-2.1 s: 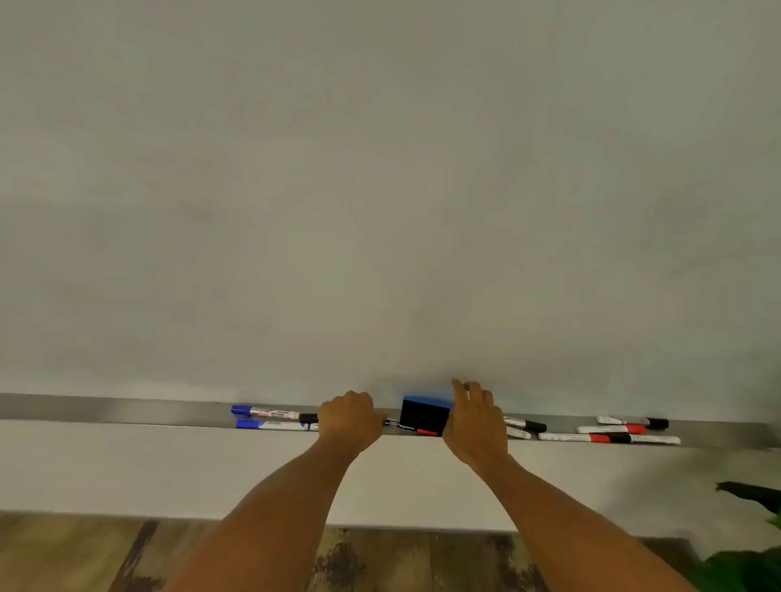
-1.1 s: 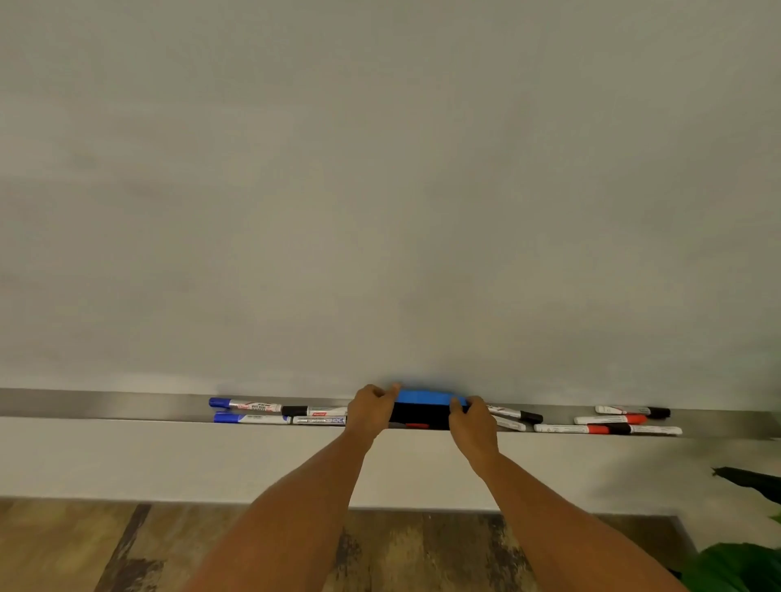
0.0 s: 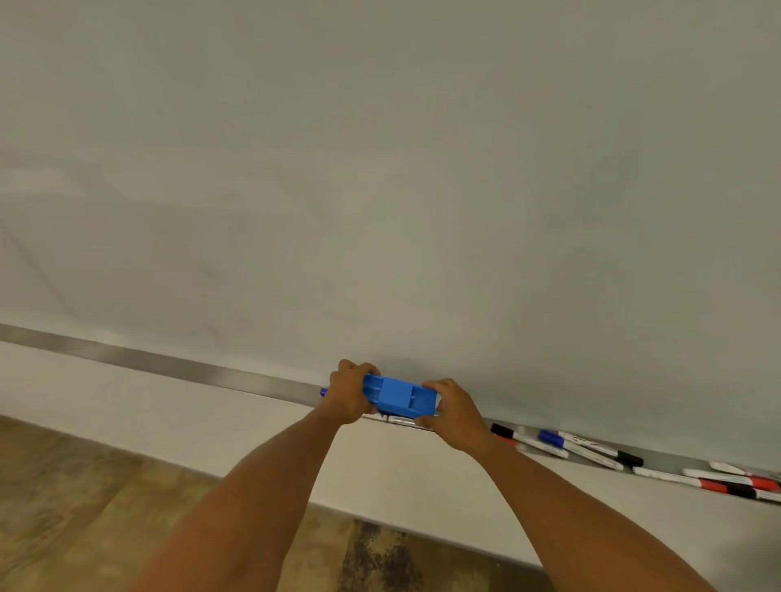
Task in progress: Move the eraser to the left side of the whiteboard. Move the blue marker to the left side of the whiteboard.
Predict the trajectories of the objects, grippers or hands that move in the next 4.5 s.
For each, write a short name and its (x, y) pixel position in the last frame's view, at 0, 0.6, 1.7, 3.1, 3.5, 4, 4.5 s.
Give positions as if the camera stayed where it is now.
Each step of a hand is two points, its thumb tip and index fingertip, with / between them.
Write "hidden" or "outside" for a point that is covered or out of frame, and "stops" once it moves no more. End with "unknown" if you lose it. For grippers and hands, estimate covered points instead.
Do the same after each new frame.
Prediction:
blue whiteboard eraser: (400, 397) (273, 377) (192, 370) (182, 369) stops
pair of blue-capped markers: (381, 416) (381, 416) (381, 416) (358, 406) (366, 411) (354, 405) (350, 414)
left hand: (373, 410)/(375, 376) (235, 384)/(238, 356) (159, 370)/(156, 344) (338, 402)/(344, 397) (351, 416)/(363, 403) (334, 403)/(351, 397) (348, 412)/(350, 408)
right hand: (414, 423)/(422, 386) (274, 385)/(280, 364) (172, 376)/(188, 359) (365, 405)/(361, 398) (395, 413)/(390, 404) (414, 423)/(408, 413) (454, 430)/(455, 421)

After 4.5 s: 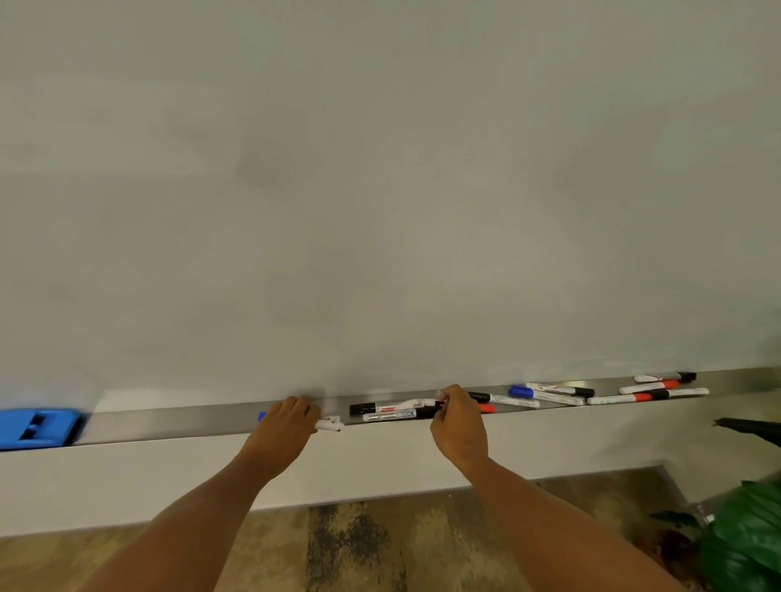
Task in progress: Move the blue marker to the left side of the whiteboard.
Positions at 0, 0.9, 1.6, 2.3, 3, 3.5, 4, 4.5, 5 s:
pair of blue-capped markers: (310, 422) hidden hidden (253, 419) (165, 424) (154, 428) (149, 431) (137, 432) (148, 431)
blue-capped marker: (545, 395) (541, 398) (528, 375) (330, 391) (207, 402) (185, 401) (161, 410) (131, 415) (146, 414)
left hand: (311, 424)/(312, 418) (394, 417)/(395, 407) (370, 413)/(386, 400) (228, 434)/(253, 412) (134, 441)/(157, 416) (120, 445)/(160, 407) (120, 433)/(124, 420) (109, 439)/(127, 413) (98, 434)/(128, 407)
right hand: (438, 413)/(438, 403) (549, 410)/(550, 392) (538, 394)/(529, 376) (340, 398)/(332, 385) (243, 419)/(215, 391) (211, 417)/(192, 394) (180, 424)/(170, 407) (160, 426)/(140, 418) (177, 418)/(187, 419)

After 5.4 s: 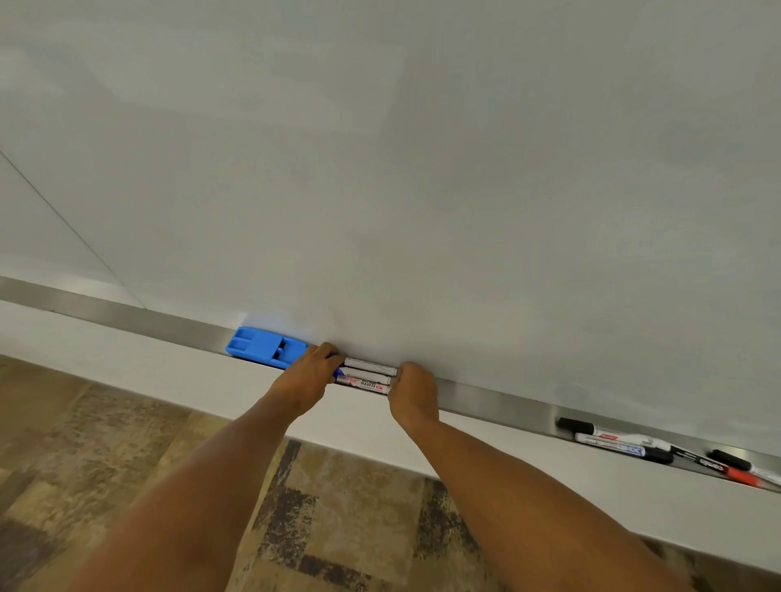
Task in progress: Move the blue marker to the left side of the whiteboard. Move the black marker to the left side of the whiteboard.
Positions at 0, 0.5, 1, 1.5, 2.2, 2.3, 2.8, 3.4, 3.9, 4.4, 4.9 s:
black-capped marker: (611, 436) (611, 436) (611, 436) (611, 436) (593, 429) (590, 428) (595, 395) (655, 387) (644, 422) (619, 422) (568, 420)
black-capped marker: (622, 447) (622, 447) (622, 447) (622, 447) (608, 445) (604, 444) (633, 427) (654, 409) (662, 428) (631, 426) (564, 430)
black-capped marker: (752, 469) (752, 469) (752, 469) (752, 469) (752, 469) (752, 469) (752, 469) (752, 469) (743, 468) (728, 446) (620, 409)
left hand: (323, 375)/(341, 355) (335, 373)/(348, 353) (439, 382)/(440, 374) (565, 423)/(566, 415) (567, 426)/(587, 423) (562, 428)/(584, 421) (585, 423)/(591, 423) (666, 425)/(655, 423) (683, 443)/(630, 444) (656, 459)/(606, 431) (595, 448)/(552, 411)
right hand: (403, 382)/(398, 385) (414, 394)/(401, 388) (504, 398)/(493, 393) (640, 444)/(637, 442) (643, 459)/(642, 441) (644, 458)/(642, 441) (667, 464)/(670, 451) (685, 445)/(675, 452) outside (778, 480)/(759, 452) (666, 438)/(642, 413)

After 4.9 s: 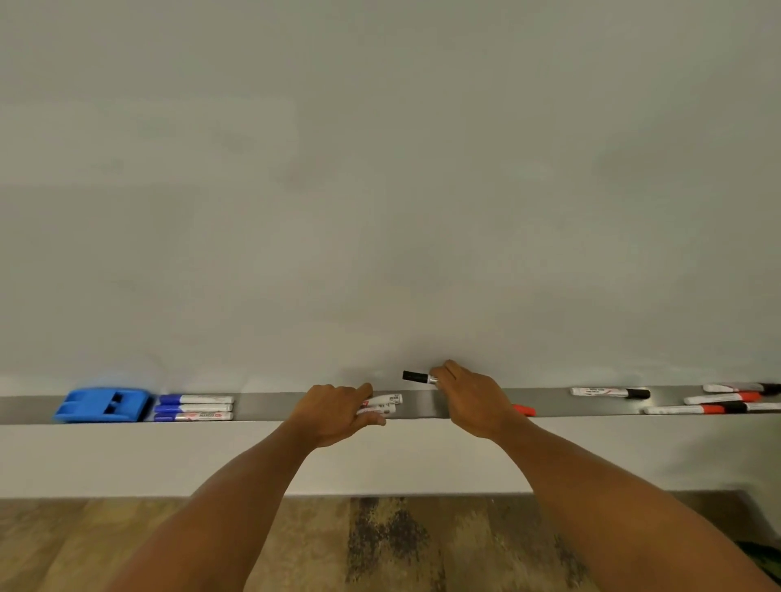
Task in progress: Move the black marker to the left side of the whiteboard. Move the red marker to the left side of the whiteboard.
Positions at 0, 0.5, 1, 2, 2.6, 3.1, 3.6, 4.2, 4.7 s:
black-capped marker: (378, 399) (326, 399) (309, 404) (286, 408) (289, 405) (291, 408) (293, 408) (273, 407) (273, 407)
black-capped marker: (375, 409) (319, 408) (301, 415) (284, 416) (283, 415) (285, 416) (291, 416) (267, 417) (267, 417)
black-capped marker: (431, 380) (354, 383) (319, 385) (287, 397) (290, 397) (292, 398) (293, 398) (275, 398) (275, 398)
red-capped marker with black label: (519, 410) (519, 410) (519, 410) (519, 410) (519, 410) (519, 410) (519, 410) (519, 410) (492, 405)
left hand: (383, 416)/(364, 395) (323, 417)/(315, 388) (296, 430)/(286, 404) (258, 417)/(270, 390) (245, 410)/(261, 393) (247, 412)/(259, 399) (268, 406)/(268, 399) (353, 389)/(340, 397) (451, 398)/(439, 399)
right hand: (452, 393)/(435, 378) (365, 399)/(352, 378) (334, 404)/(315, 377) (298, 406)/(287, 393) (313, 400)/(305, 393) (317, 404)/(313, 406) (331, 397)/(328, 393) (422, 412)/(414, 414) (537, 411)/(529, 413)

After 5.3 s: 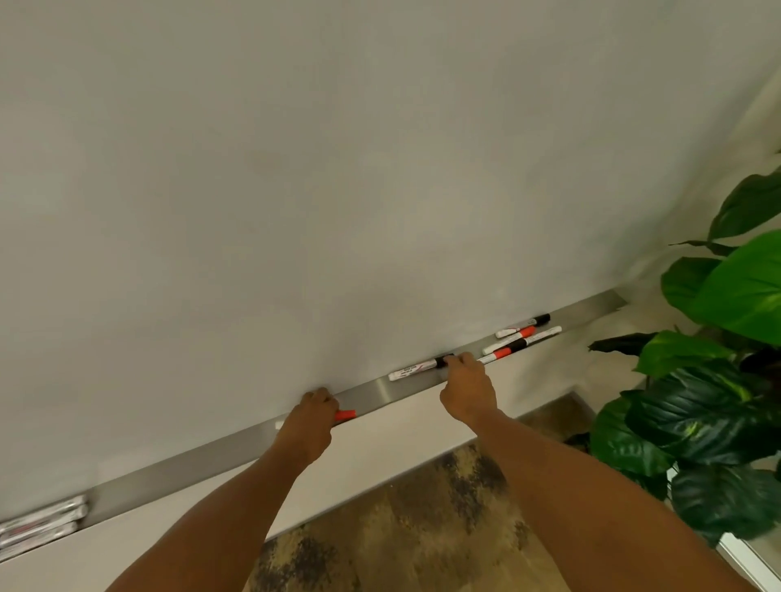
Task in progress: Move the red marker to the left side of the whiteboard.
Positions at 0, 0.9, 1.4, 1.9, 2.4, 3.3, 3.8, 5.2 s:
red-capped marker with black label: (318, 419) (362, 385) (355, 386) (355, 390) (352, 401) (203, 447) (163, 479) (185, 481)
red-capped marker with black label: (489, 358) (459, 345) (490, 340) (498, 336) (445, 399) (291, 423) (250, 432) (179, 458)
red-capped white marker: (509, 339) (509, 339) (509, 339) (515, 335) (445, 357) (239, 415) (189, 438) (157, 481)
left hand: (318, 420)/(334, 413) (361, 391)/(368, 378) (353, 392)/(360, 375) (356, 391)/(360, 382) (343, 401)/(356, 392) (180, 461)/(181, 458) (105, 498)/(85, 485) (114, 506)/(117, 477)
right hand: (449, 385)/(447, 362) (463, 351)/(460, 342) (481, 346)/(489, 353) (486, 335)/(494, 350) (433, 398)/(438, 400) (266, 436)/(274, 430) (210, 452)/(222, 446) (107, 483)/(132, 476)

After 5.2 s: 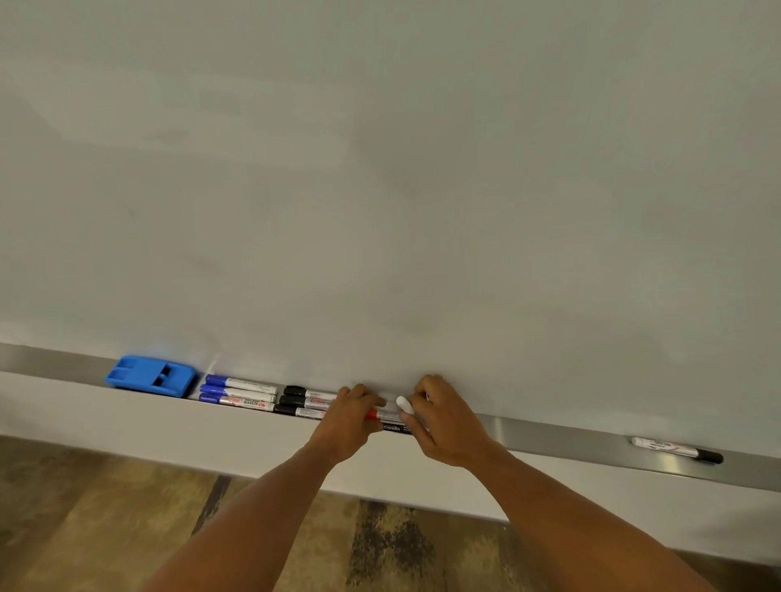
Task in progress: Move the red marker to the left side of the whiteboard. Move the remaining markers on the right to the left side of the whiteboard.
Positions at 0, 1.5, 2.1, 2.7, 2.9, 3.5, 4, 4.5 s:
red-capped marker with black label: (389, 425) (396, 426) (395, 425) (361, 423) stops
red-capped marker with black label: (406, 406) (402, 408) (400, 407) (375, 406) stops
red-capped white marker: (389, 416) (400, 418) (397, 418) (368, 414) stops
black-capped marker: (676, 449) (676, 449) (676, 449) (658, 460) (635, 460) (688, 483) outside outside
left hand: (380, 422)/(384, 401) (365, 421)/(376, 401) (395, 424)/(399, 404) (440, 423)/(444, 408) (456, 423)/(459, 411) (524, 440)/(528, 432) (561, 446)/(563, 440) (645, 461)/(650, 452)
right hand: (404, 407)/(414, 410) (444, 421)/(439, 425) (588, 443)/(592, 429) (640, 471)/(638, 451) (637, 471)/(622, 452) (680, 478)/(687, 470) outside outside

